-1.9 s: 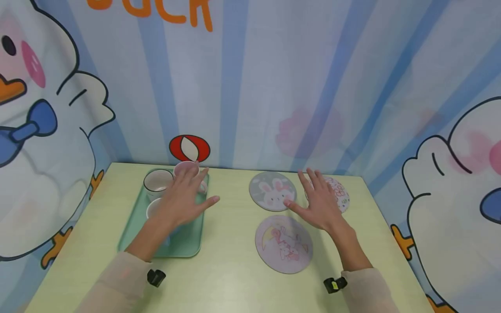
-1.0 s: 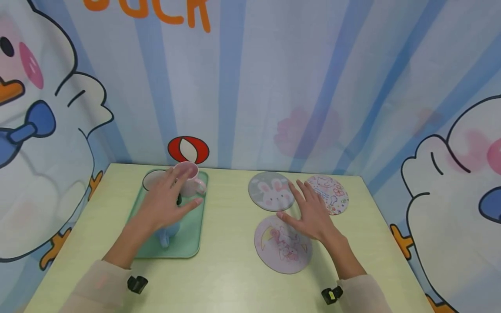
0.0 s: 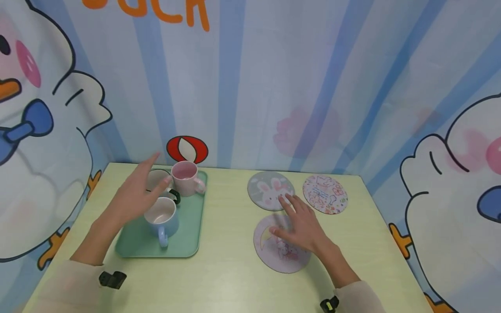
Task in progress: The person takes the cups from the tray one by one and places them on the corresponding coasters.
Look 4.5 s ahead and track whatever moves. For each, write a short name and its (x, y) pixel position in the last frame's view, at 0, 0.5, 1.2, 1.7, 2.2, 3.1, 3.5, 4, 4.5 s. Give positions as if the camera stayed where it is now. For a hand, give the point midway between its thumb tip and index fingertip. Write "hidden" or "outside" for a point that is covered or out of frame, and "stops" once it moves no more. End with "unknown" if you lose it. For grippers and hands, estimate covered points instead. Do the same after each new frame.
left hand: (171, 166) (145, 164) (140, 186) (142, 196) (140, 199) stops

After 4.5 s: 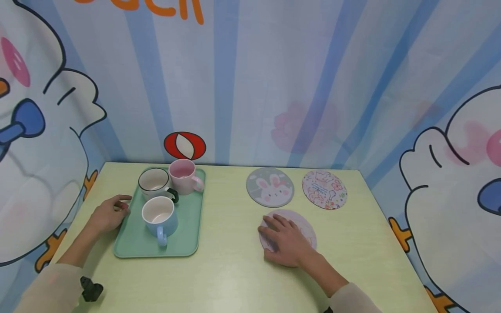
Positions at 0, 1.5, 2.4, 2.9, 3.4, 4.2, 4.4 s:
lilac unicorn coaster: (288, 237) (300, 235) (306, 234) stops
right hand: (260, 232) (271, 223) (277, 222) (278, 222) (278, 222) (259, 221) (250, 219)

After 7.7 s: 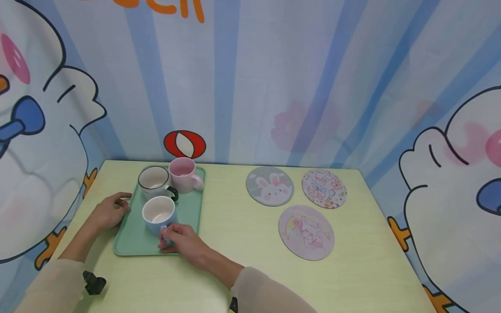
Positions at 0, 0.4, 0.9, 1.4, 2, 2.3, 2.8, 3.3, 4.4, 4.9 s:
light blue mug: (160, 216) (165, 217) (166, 218) (170, 218) (175, 208) (187, 206) (202, 202) (215, 196) (241, 184) (252, 182)
right hand: (168, 229) (182, 224) (183, 225) (189, 221) (195, 215) (206, 212) (219, 210) (231, 205) (253, 195) (263, 192)

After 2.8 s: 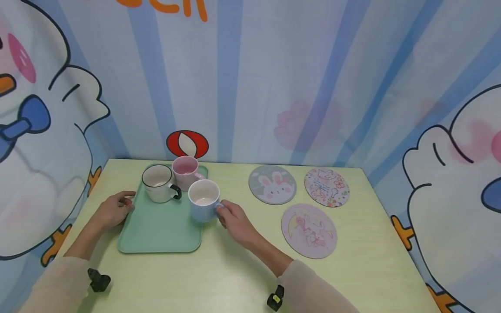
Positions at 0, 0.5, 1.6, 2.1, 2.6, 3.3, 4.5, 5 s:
light blue mug: (204, 201) (218, 195) (243, 183) (255, 181) (263, 181) (276, 179) (301, 172) (310, 170)
right hand: (222, 208) (233, 204) (255, 193) (265, 191) (273, 190) (286, 188) (308, 182) (315, 180)

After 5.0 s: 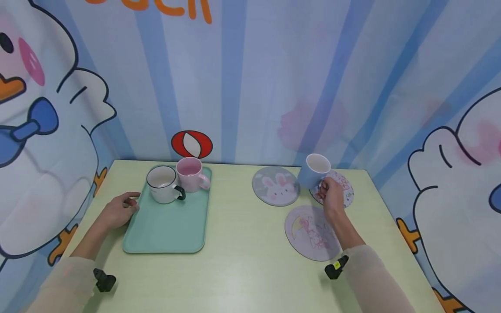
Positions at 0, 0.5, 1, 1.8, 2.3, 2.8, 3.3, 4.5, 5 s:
light blue mug: (314, 171) (326, 171) (335, 174) (338, 178) stops
right hand: (318, 182) (329, 181) (337, 181) (340, 186) (340, 188) (339, 188) (337, 189) (345, 178) (333, 174)

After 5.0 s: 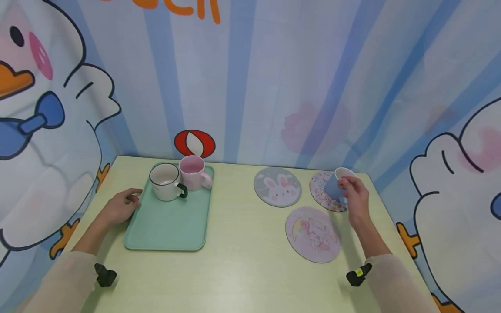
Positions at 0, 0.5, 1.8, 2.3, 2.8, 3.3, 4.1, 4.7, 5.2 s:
right hand: (335, 176) (323, 177) (297, 174) (290, 173) (284, 171) (277, 169) (265, 168) (255, 170) (247, 172)

